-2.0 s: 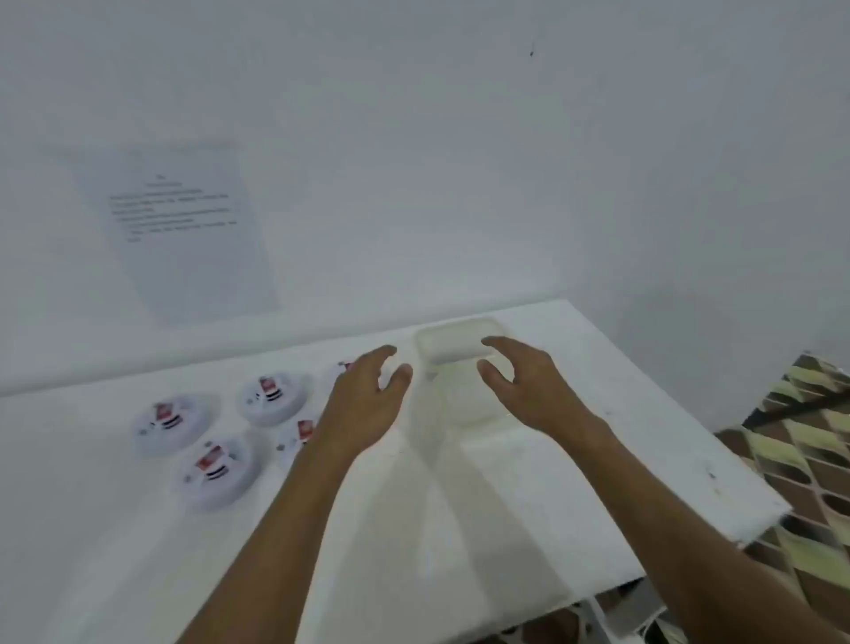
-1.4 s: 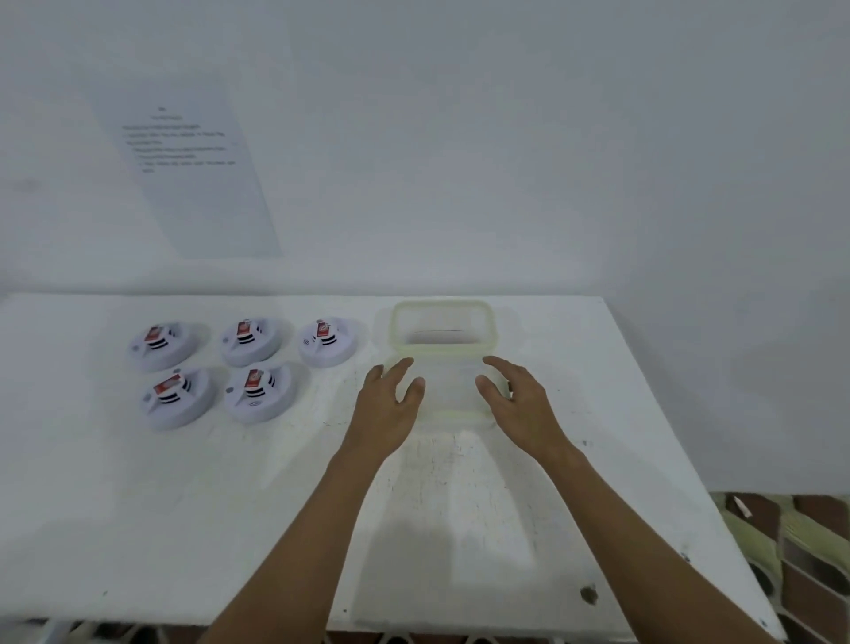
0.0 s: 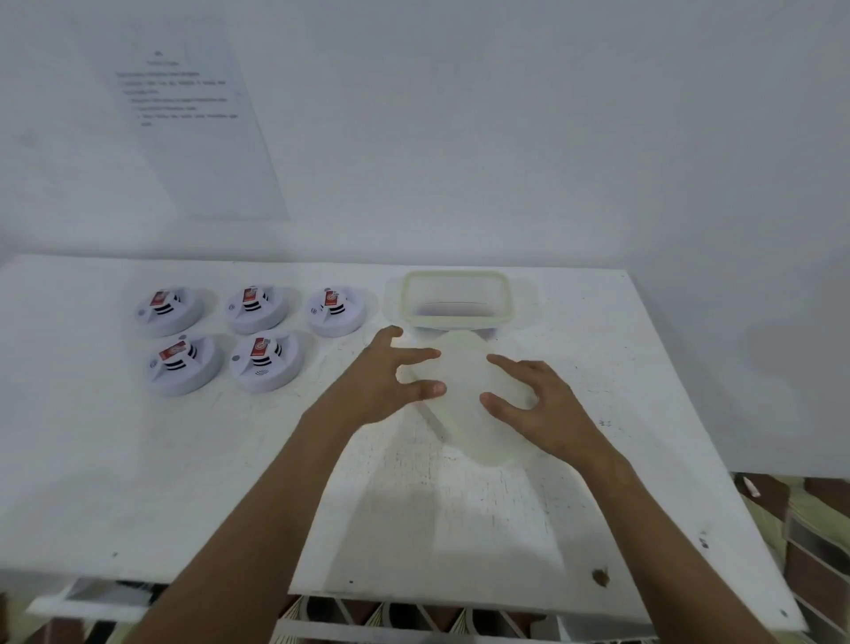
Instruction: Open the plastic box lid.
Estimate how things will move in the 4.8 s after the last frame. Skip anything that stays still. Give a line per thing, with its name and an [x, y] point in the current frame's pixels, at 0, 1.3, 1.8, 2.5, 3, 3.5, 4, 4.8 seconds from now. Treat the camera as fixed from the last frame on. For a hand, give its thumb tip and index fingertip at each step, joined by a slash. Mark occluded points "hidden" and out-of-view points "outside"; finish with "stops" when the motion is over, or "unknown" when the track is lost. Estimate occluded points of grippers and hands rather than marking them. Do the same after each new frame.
translucent lid with green rim: [475, 396] [459, 424] [459, 412] [455, 287] [460, 325] [452, 269] [456, 282] [445, 275]
translucent lid with green rim: [456, 296] [456, 296] [456, 296] [456, 296] [456, 296] [456, 296] [456, 296] [453, 317]
clear plastic box: [475, 412] [461, 441] [462, 423] stops
clear plastic box of batteries: [456, 308] [456, 308] [456, 308] [456, 308] [456, 308] [456, 308] [456, 308] [454, 330]
left hand: [444, 383]/[435, 349] [450, 371]/[454, 347] [424, 405]/[415, 386] [440, 273]/[416, 258] [439, 311]/[414, 291] [435, 265]/[414, 248] [425, 269]/[409, 259] [433, 310]/[417, 288]
right hand: [482, 395]/[490, 353] [463, 388]/[458, 370] [498, 405]/[503, 375] [478, 276]/[491, 262] [481, 314]/[491, 297] [472, 263]/[482, 249] [484, 269]/[489, 257] [478, 310]/[489, 291]

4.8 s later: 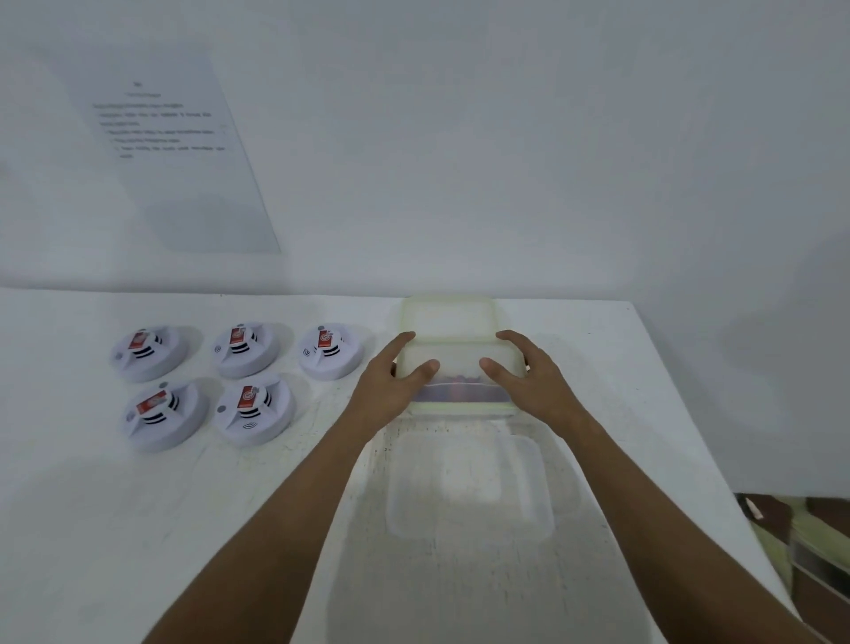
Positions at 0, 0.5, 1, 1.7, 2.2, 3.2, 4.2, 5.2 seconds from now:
translucent lid with green rim: [460, 376] [458, 374] [465, 355] [464, 362] [459, 363] [460, 377] [450, 299] [447, 315]
clear plastic box of batteries: [460, 389] [458, 388] [463, 369] [465, 375] [461, 378] [461, 393] [453, 374] [453, 374]
left hand: [435, 358]/[417, 331] [440, 358]/[409, 327] [447, 337]/[426, 268] [464, 351]/[453, 328] [454, 353]/[441, 329] [436, 357]/[410, 337] [434, 295]/[406, 273] [435, 454]/[413, 405]
right hand: [483, 357]/[493, 333] [483, 357]/[494, 333] [473, 344]/[483, 311] [472, 342]/[478, 325] [464, 344]/[470, 323] [486, 365]/[499, 339] [468, 292]/[481, 269] [501, 452]/[508, 400]

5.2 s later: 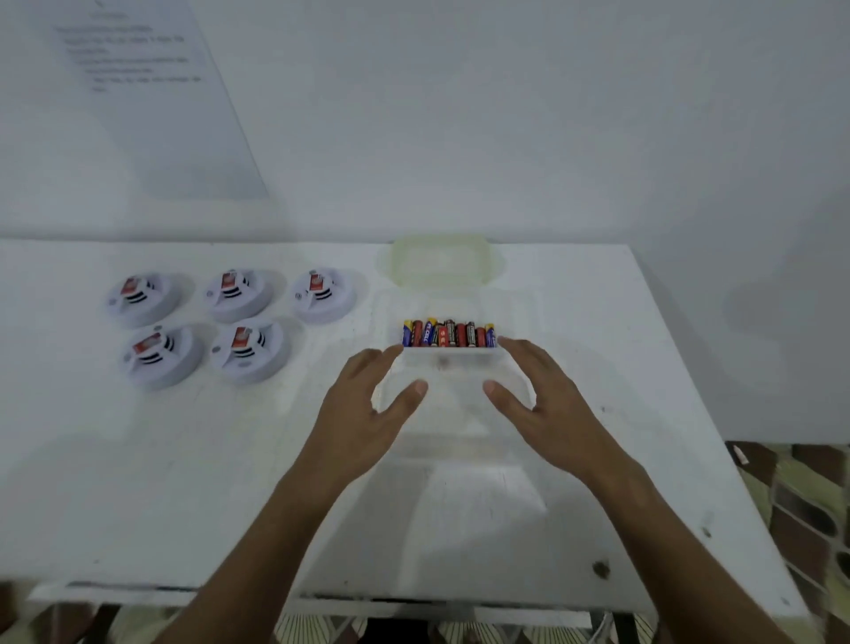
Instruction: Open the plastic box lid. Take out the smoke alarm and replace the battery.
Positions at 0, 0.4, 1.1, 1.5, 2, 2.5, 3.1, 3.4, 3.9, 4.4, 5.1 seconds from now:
clear plastic box: [454, 412] [455, 412] [449, 380] [433, 371] stops
round white smoke alarm: [248, 349] [248, 349] [248, 349] [248, 349] [248, 349] [248, 348] [268, 346] [263, 343] [251, 342] [255, 329] [244, 334]
left hand: [423, 381]/[402, 338] [444, 449]/[384, 377] [442, 404]/[383, 344] [365, 354]/[338, 311] [219, 351]/[205, 305] [220, 378]/[230, 330] [215, 349]/[226, 308] [224, 360]/[235, 308] [213, 359]/[228, 305] [227, 340]/[224, 297] [212, 360]/[235, 302]
right hand: [487, 380]/[497, 334] [475, 458]/[522, 372] [462, 412]/[511, 337] [418, 373]/[472, 296] [243, 369]/[266, 318] [236, 389]/[267, 315] [251, 390]/[256, 298] [245, 393]/[261, 304] [243, 393]/[247, 304] [241, 375]/[269, 297] [240, 382]/[240, 295]

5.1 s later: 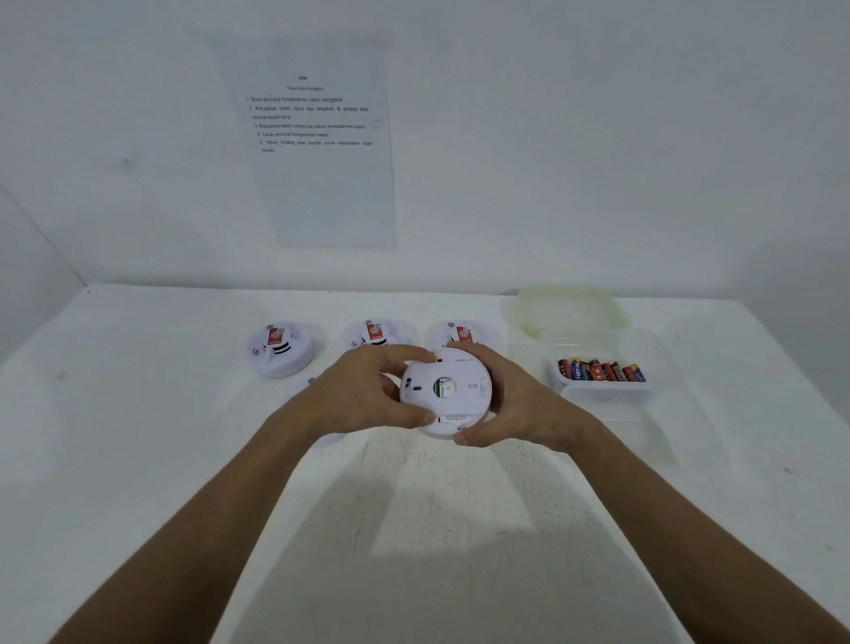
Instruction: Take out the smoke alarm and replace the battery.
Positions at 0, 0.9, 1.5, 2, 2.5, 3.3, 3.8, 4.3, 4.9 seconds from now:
round white smoke alarm: [448, 392] [456, 396] [487, 393] [556, 355] [555, 375] [612, 380] [672, 375] [702, 385] [698, 396]
white mounting plate: [445, 388] [454, 394] [490, 385] [457, 415] [504, 441] stops
green battery: hidden hidden hidden [533, 356] [528, 378] [586, 378] [647, 366] [604, 405] [577, 442]
green battery: hidden hidden hidden [551, 355] [547, 377] [606, 378] [668, 369] [700, 377] [695, 390]
left hand: [430, 420]/[439, 359] [445, 430]/[434, 372] [481, 424]/[452, 374] [456, 454]/[423, 417] [529, 395]/[521, 346] [582, 397]/[587, 356] [652, 384]/[639, 364] [596, 392]/[595, 389] [567, 416]/[582, 419]
right hand: [455, 444]/[442, 352] [450, 445]/[452, 358] [487, 442]/[476, 359] [561, 413]/[545, 324] [561, 434]/[537, 342] [613, 433]/[596, 346] [669, 424]/[652, 342] [696, 439]/[691, 353] [692, 449]/[684, 362]

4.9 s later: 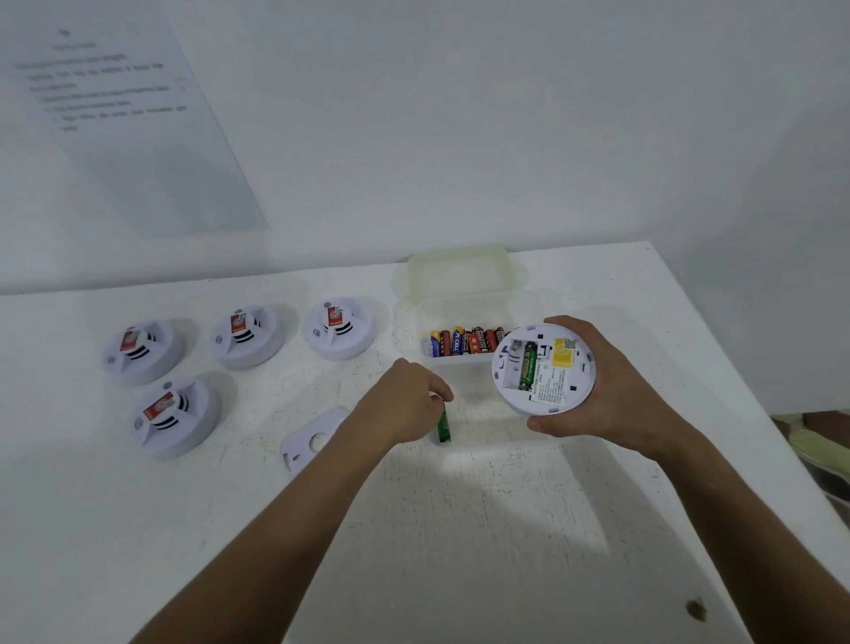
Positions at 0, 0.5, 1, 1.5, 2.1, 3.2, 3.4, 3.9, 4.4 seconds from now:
round white smoke alarm: [543, 369] [533, 366] [512, 369] [516, 363] [543, 374] [582, 370] [578, 366] [569, 361] [572, 362]
green battery: [527, 367] [513, 363] [494, 365] [488, 360] [458, 418] stops
red battery: hidden hidden hidden hidden hidden [477, 334] [472, 317] [544, 338] [551, 359]
left hand: [432, 397]/[453, 397] [487, 380]/[492, 349] [499, 387]/[496, 338] [499, 347]/[477, 338] [478, 401]/[466, 395] [488, 344]/[473, 338] [486, 321]/[482, 316] [542, 325]/[544, 307] [542, 410]/[555, 326]
right hand: [530, 428]/[535, 331] [520, 428]/[516, 320] [498, 424]/[495, 321] [498, 415]/[500, 318] [532, 432]/[532, 335] [567, 429]/[572, 333] [564, 426]/[569, 328] [548, 416]/[554, 322] [558, 408]/[560, 325]

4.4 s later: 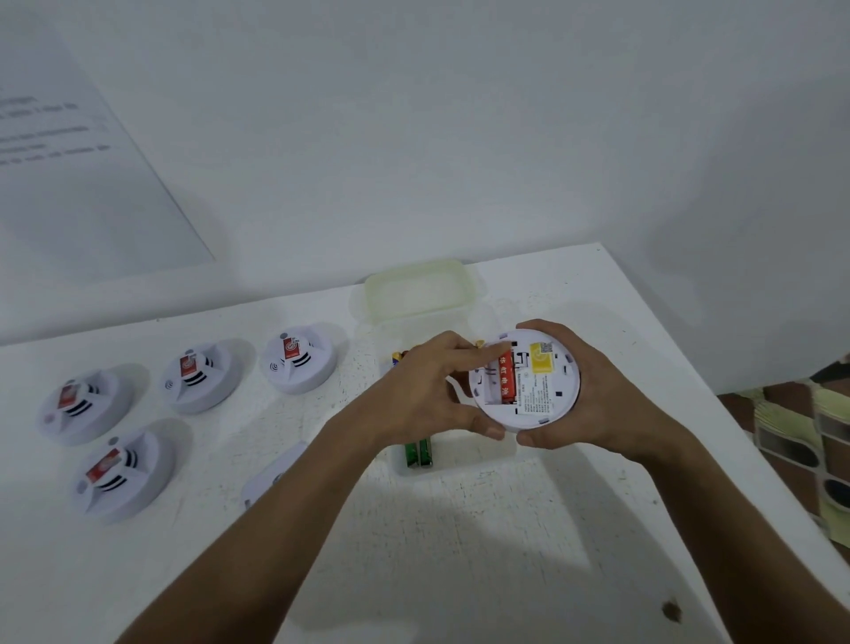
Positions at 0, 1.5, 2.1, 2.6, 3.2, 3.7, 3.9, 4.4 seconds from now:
round white smoke alarm: [526, 378] [539, 365] [445, 388] [379, 421] [369, 430] [320, 469] [291, 477] [273, 484]
white mounting plate: [274, 478] [274, 478] [274, 478] [277, 483] [279, 488] [201, 480] [220, 482] [257, 487]
red battery: [507, 376] [520, 363] [424, 388] [359, 425] [349, 435] [303, 471] [269, 503] hidden
blue and yellow battery: [397, 359] [463, 300] [410, 385] [350, 419] [340, 433] [296, 468] [256, 466] hidden
left hand: [502, 430]/[508, 342] [460, 293]/[458, 275] [417, 413]/[412, 395] [353, 442]/[313, 383] [295, 521]/[264, 472] [212, 518]/[186, 487] [221, 533]/[208, 458] [252, 531]/[260, 442]
right hand: [514, 429]/[513, 341] [530, 430]/[526, 328] [441, 453]/[427, 348] [387, 490]/[357, 381] [379, 508]/[348, 387] [323, 553]/[306, 423] [286, 559]/[273, 429] [266, 557]/[257, 431]

